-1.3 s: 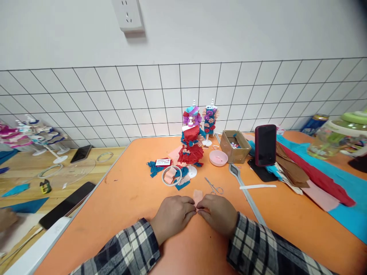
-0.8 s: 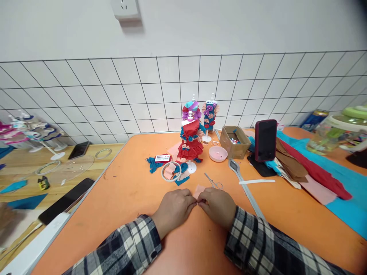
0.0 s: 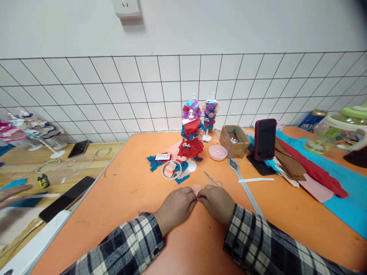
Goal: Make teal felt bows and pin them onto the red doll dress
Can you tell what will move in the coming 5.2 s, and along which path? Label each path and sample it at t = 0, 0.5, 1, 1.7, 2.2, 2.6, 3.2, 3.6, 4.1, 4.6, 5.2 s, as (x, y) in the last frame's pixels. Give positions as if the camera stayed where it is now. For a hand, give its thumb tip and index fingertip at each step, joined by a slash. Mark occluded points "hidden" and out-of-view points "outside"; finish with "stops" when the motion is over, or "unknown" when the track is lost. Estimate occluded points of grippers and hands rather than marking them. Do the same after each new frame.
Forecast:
pink felt piece: (197, 189) (196, 193) (196, 193) hidden hidden (198, 216) (203, 224) (202, 212) (200, 205) (201, 196) hidden
teal felt piece: hidden hidden hidden hidden hidden (191, 191) (197, 195) (195, 198) (200, 205) (198, 200) (197, 191)
left hand: (195, 200)/(197, 202) (197, 199)/(197, 201) (195, 197)/(196, 202) (195, 197)/(197, 201) (196, 198)/(197, 201) (191, 189)/(191, 179) (192, 187)/(190, 176) (189, 191)/(192, 176) (197, 208)/(199, 209) (192, 204)/(200, 195) (201, 208)/(199, 210)
right hand: (200, 197)/(199, 200) (201, 198)/(200, 198) (201, 196)/(200, 200) (201, 196)/(199, 198) (201, 196)/(200, 200) (200, 210)/(199, 212) (205, 222)/(205, 224) (206, 210)/(206, 212) (205, 201)/(203, 201) (205, 195)/(203, 197) (201, 205)/(200, 204)

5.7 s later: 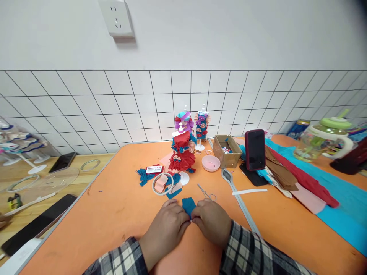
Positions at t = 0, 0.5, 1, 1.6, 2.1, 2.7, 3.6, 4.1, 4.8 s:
teal felt piece: (189, 206) (189, 205) (191, 206) (191, 210) (192, 214) (191, 214) (188, 217) (189, 214) (191, 211)
left hand: (190, 220)/(192, 225) (189, 218)/(192, 220) (190, 218)/(190, 223) (191, 216)/(190, 223) (189, 216)/(193, 218) (190, 217)/(191, 219) (188, 218)/(191, 217) (186, 217)/(188, 220) (183, 216)/(185, 218)
right hand: (194, 218)/(194, 222) (194, 216)/(194, 217) (195, 215)/(194, 219) (193, 217)/(195, 219) (194, 214)/(195, 218) (194, 215)/(194, 217) (193, 214)/(194, 217) (191, 216)/(192, 219) (238, 199)/(243, 206)

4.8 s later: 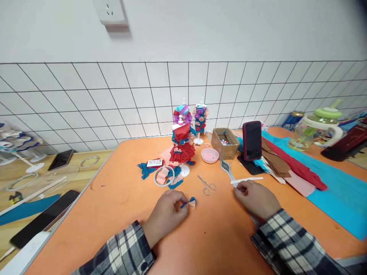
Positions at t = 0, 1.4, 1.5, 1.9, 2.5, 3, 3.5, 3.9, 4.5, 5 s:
pink felt piece: (192, 205) (187, 199) (187, 200) (186, 194) (185, 192) (187, 195) (182, 191) (188, 208) (188, 210) (183, 190)
teal felt piece: (192, 200) (187, 194) (187, 196) (186, 190) (185, 189) (187, 192) (183, 187) (190, 203) (188, 207) (185, 187)
left hand: (184, 205)/(187, 207) (180, 202)/(182, 203) (180, 202)/(182, 204) (180, 197)/(182, 199) (182, 195)/(182, 199) (184, 198)/(185, 200) (181, 192)/(182, 193) (180, 202)/(187, 205) (183, 207)/(183, 211) (181, 194)/(182, 198)
right hand: (236, 188)/(240, 194) (234, 186)/(235, 190) (230, 187)/(232, 192) (214, 194)/(206, 199) (181, 193)/(185, 202) (184, 198)/(188, 203) (184, 195)/(182, 194) (187, 200)/(188, 200) (190, 201)/(189, 205) (187, 201)/(186, 204)

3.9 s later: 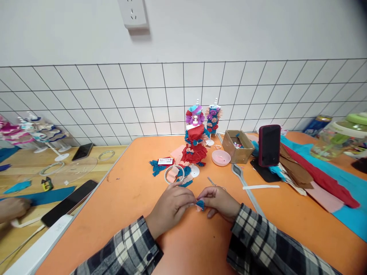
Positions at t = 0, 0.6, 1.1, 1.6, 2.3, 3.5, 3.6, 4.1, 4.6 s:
pink felt piece: (198, 209) (198, 211) (194, 190) (200, 225) (193, 190) (196, 199) (196, 199) (194, 195) (197, 193)
teal felt piece: (201, 204) (198, 207) (196, 188) (202, 222) (195, 188) (194, 206) (194, 205) (198, 193) (195, 196)
left hand: (191, 202)/(198, 206) (193, 207)/(192, 211) (192, 194)/(193, 197) (193, 215)/(201, 221) (191, 193)/(192, 196) (194, 199)/(197, 206) (194, 199)/(197, 206) (196, 199)/(195, 202) (185, 190)/(192, 180)
right hand: (198, 201)/(198, 200) (200, 202)/(199, 205) (197, 201)/(196, 204) (197, 215)/(199, 214) (199, 206)/(191, 200) (194, 205)/(197, 200) (195, 205)/(197, 200) (197, 205)/(197, 191) (202, 190)/(205, 190)

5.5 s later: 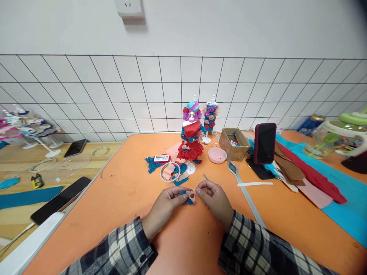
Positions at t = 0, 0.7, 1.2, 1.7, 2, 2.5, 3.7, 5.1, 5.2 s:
pink felt piece: (193, 197) (184, 191) (183, 187) (183, 187) (187, 192) (192, 197) (189, 204) (190, 211) (191, 210)
teal felt piece: (190, 201) (180, 196) (182, 192) (182, 193) (185, 197) (188, 205) (185, 204) (187, 213) (188, 213)
small metal scissors: (206, 177) (207, 180) (207, 187) (202, 194) (193, 207) (193, 210) (190, 204) (194, 216) (195, 215)
left hand: (191, 195)/(195, 193) (184, 187)/(182, 183) (181, 184)/(179, 183) (181, 185)/(179, 183) (185, 189)/(183, 188) (191, 195)/(189, 195) (188, 193)/(187, 185) (189, 201)/(189, 202) (189, 201)/(189, 201)
right hand: (196, 189)/(198, 192) (209, 187)/(207, 188) (219, 191)/(214, 191) (201, 199)/(199, 199) (190, 221)/(194, 216) (188, 222)/(190, 218) (187, 220)/(189, 217) (191, 231)/(188, 227) (190, 231)/(190, 227)

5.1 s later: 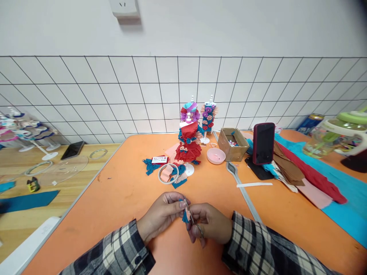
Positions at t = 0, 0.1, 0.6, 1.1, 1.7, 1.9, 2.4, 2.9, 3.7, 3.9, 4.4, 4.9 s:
pink felt piece: (188, 214) (189, 214) (188, 212) (184, 201) (188, 209) (186, 206) (186, 202) (187, 209) hidden hidden hidden hidden
teal felt piece: (185, 216) (185, 216) (185, 213) (181, 205) (185, 212) (184, 209) (182, 205) (183, 209) (184, 199) (184, 200) (188, 199) (186, 196)
small metal scissors: (192, 219) (193, 218) (193, 209) (210, 193) (210, 195) (209, 196) (208, 198) hidden hidden hidden hidden (203, 191)
left hand: (187, 205)/(187, 205) (187, 205)/(187, 204) (187, 202)/(189, 203) (184, 197)/(186, 187) (189, 204)/(190, 193) (186, 199)/(186, 190) (186, 196)/(181, 187) (190, 202)/(182, 193) (190, 202)/(181, 194) (190, 203)/(185, 193) (188, 202)/(188, 203) (186, 201)/(184, 203)
right hand: (189, 235)/(186, 230) (188, 235)/(189, 231) (197, 225)/(186, 220) (212, 204)/(207, 191) (189, 206)/(184, 204) (196, 197)/(189, 197) (232, 144)/(230, 139) (186, 202)/(187, 202) (186, 197)/(187, 197) (187, 197)/(189, 196) (195, 189)/(193, 189) (215, 200)/(209, 203)

